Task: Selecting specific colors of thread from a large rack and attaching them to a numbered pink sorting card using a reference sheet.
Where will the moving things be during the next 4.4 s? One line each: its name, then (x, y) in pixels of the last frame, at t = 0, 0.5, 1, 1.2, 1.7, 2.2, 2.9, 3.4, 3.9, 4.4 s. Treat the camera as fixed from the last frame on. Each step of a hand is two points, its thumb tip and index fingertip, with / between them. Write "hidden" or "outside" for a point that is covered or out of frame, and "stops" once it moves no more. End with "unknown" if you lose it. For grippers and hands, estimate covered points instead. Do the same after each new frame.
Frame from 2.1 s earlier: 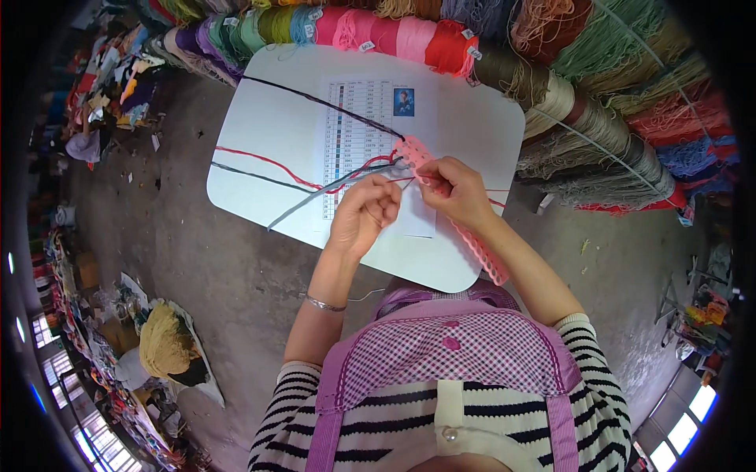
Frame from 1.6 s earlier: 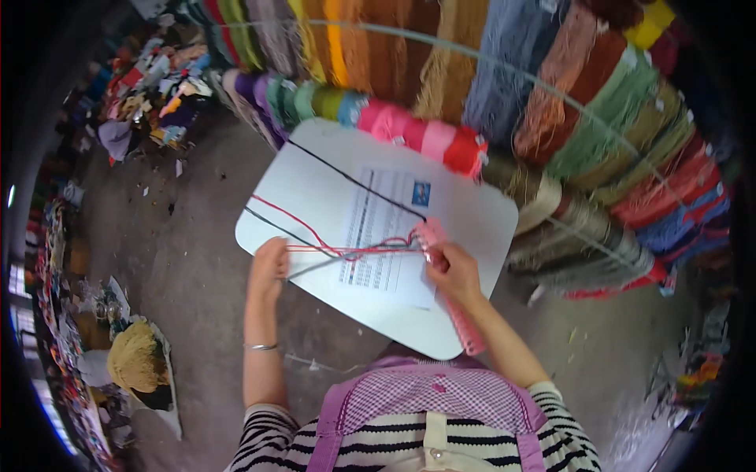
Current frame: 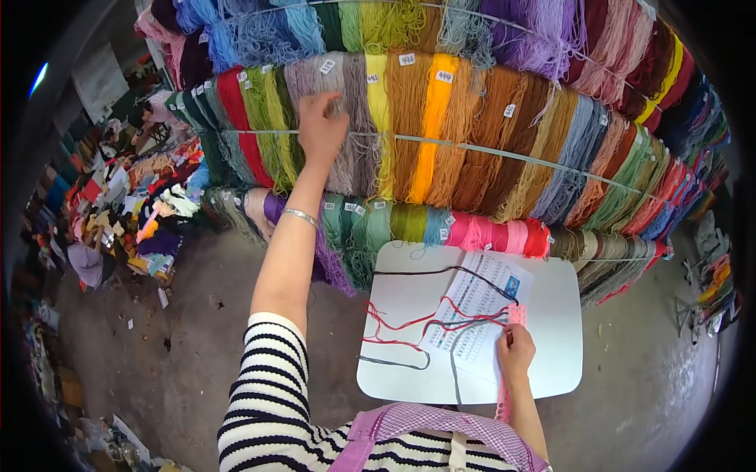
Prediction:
gray thread strands: hidden (337, 124) (337, 131) (336, 135) (322, 160) (431, 234) (624, 335) (590, 328) (546, 309) (535, 311)
left hand: (341, 109)/(339, 99) (344, 121)/(337, 123) (341, 128)/(337, 133) (341, 132)/(340, 137) (322, 150)/(322, 157) (432, 256)/(431, 254) (363, 102)/(354, 105) (353, 94)/(344, 95) (355, 101)/(346, 96) (399, 168)/(400, 165)
right hand: (506, 335)/(508, 333) (507, 335)/(508, 332) (507, 336)/(509, 333) (506, 335)/(508, 333) (509, 328)/(510, 325) (454, 213)/(434, 210) (625, 333)/(620, 338) (595, 329)/(591, 335) (557, 313)/(554, 319) (547, 317)/(541, 323)

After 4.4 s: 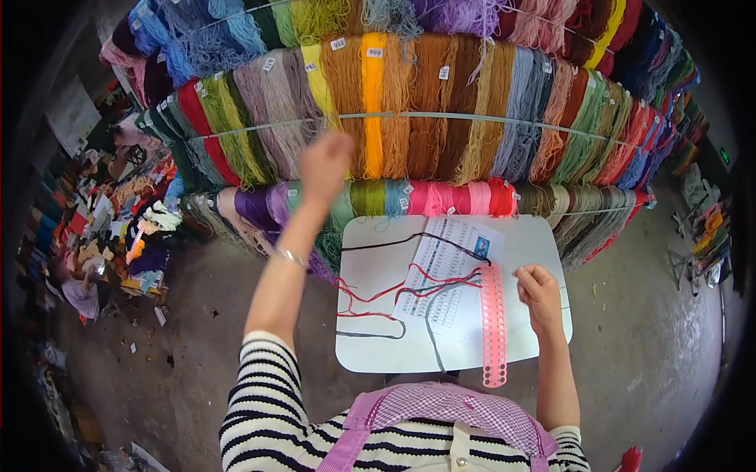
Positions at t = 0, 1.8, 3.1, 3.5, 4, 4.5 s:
pink thread sorting card: (494, 324) (501, 336) (502, 335) (503, 330) (501, 329) (504, 301)
gray thread strands: (516, 274) (474, 316) (387, 249) (408, 270) stops
mauve-gray thread strand: hidden hidden hidden hidden (245, 89) (346, 182)
left hand: (347, 145)/(348, 143) (487, 302)/(486, 301) (288, 196)/(286, 203) (252, 86)/(243, 84) (242, 86)/(243, 87) (344, 183)/(346, 179)
right hand: (519, 272)/(515, 279) (487, 315)/(495, 304) (496, 309)/(503, 295) (493, 308)/(501, 292) (489, 297)/(494, 283) (455, 254)/(448, 248)

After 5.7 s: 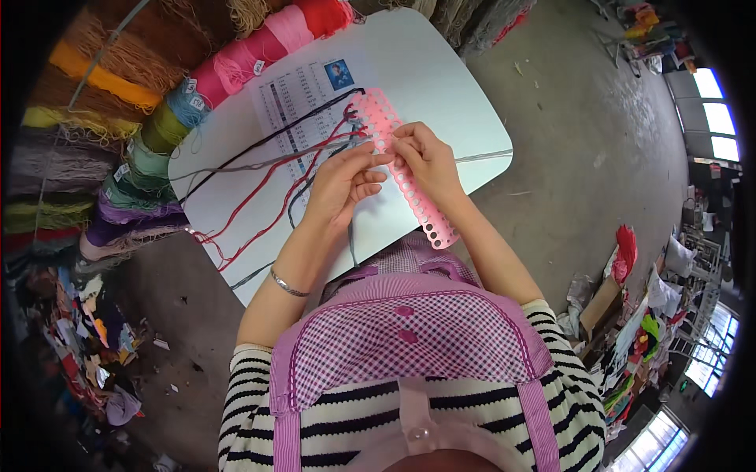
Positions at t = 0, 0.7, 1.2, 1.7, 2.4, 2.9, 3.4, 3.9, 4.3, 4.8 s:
pink thread sorting card: (406, 175) (413, 179) (414, 180) (414, 183) (417, 185) (408, 180) (406, 185) (393, 176) (345, 192) (361, 167)
mauve-gray thread strand: (393, 153) (401, 148) (400, 148) (398, 152) (399, 152) (394, 161) (268, 190) (224, 209) hidden hidden
left hand: (371, 155)/(376, 148) (388, 147)/(394, 145) (388, 151)/(391, 146) (381, 153)/(384, 151) (370, 150)/(376, 152) (386, 167)/(380, 169) (160, 234)/(165, 244) (304, 183)/(294, 156) (260, 251)/(247, 228) (151, 361)/(146, 354)
right hand: (398, 147)/(397, 141) (396, 163)/(398, 147) (395, 165)/(397, 146) (396, 165)/(398, 147) (397, 165)/(397, 151) (395, 170)/(399, 135) (390, 165)/(393, 136) (391, 164)/(390, 134) (348, 167)/(337, 137) (187, 260)/(170, 254)

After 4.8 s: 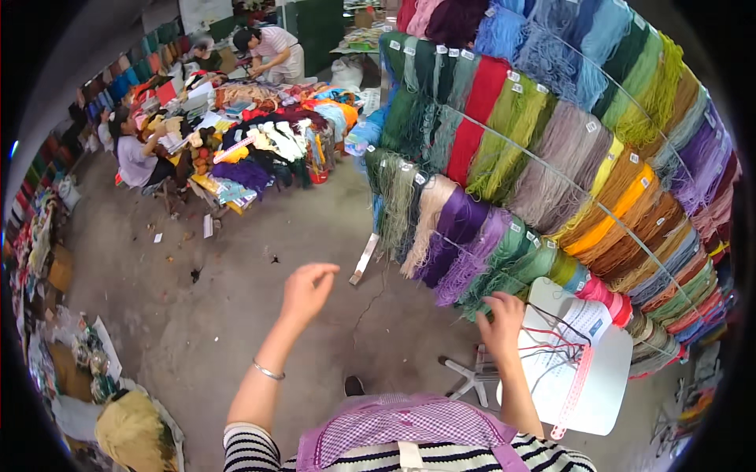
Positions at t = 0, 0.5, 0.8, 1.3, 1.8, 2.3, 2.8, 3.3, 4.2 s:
blue thread strands: hidden hidden hidden (388, 58) (367, 96) (345, 164) (326, 236) (360, 120) (330, 244)
left hand: (332, 278)/(336, 270) (354, 93)/(352, 84) (383, 70)/(378, 62) (376, 66)/(378, 70) (362, 108)/(360, 105) (388, 78)/(388, 70) (374, 68)/(373, 73) (356, 118)/(356, 118) (379, 66)/(383, 71)
right hand: (484, 316)/(491, 301) (418, 231)/(420, 221) (390, 172)/(391, 165) (377, 129)/(379, 124) (357, 93)/(353, 98) (298, 338)/(296, 345) (349, 223)/(345, 231) (348, 122)/(344, 123) (355, 233)/(348, 238)

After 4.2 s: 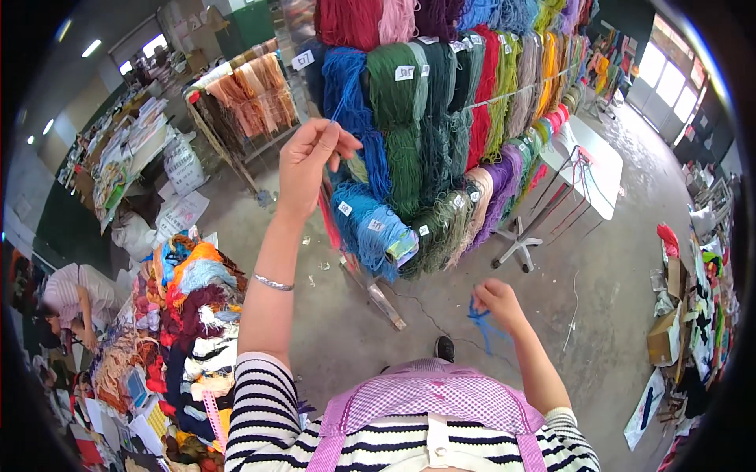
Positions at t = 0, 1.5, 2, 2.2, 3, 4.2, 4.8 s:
blue thread strands: (481, 321) (515, 335) (503, 310) (491, 302) (487, 303) (485, 300) (484, 292)
left hand: (335, 129)/(346, 132) (463, 320)/(451, 339) (488, 270)/(518, 291) (495, 289)/(503, 292) (483, 290)/(496, 291) (477, 284)/(486, 291) (480, 293)/(490, 285)
right hand: (478, 290)/(477, 300) (516, 329)/(509, 327) (511, 315)/(499, 310) (509, 313)/(500, 305) (506, 309)/(496, 302) (492, 305)/(486, 300) (488, 302)/(484, 291)

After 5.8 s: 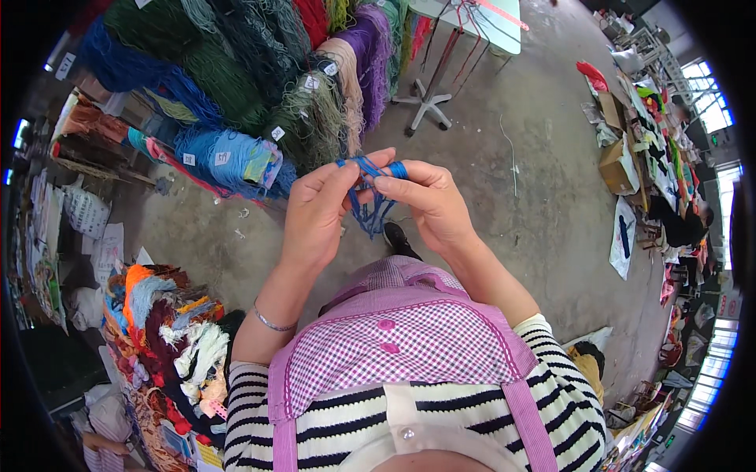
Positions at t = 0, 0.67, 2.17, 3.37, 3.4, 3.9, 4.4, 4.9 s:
blue thread strands: (372, 189) (369, 177) (422, 162) (452, 174) (459, 174) (501, 169) (544, 111) (562, 52)
left hand: (349, 163)/(377, 163) (326, 152)/(359, 147) (191, 128)/(203, 117) (343, 336)/(337, 334) (347, 334)/(342, 332) (458, 144)/(452, 132) (480, 112)/(483, 119) (455, 10)/(449, 18)
right hand: (385, 183)/(374, 179) (399, 159)/(390, 158) (484, 118)/(476, 120) (493, 132)/(488, 135) (494, 133)/(490, 136) (514, 144)/(506, 162) (591, 102)/(592, 109) (641, 89)/(640, 92)

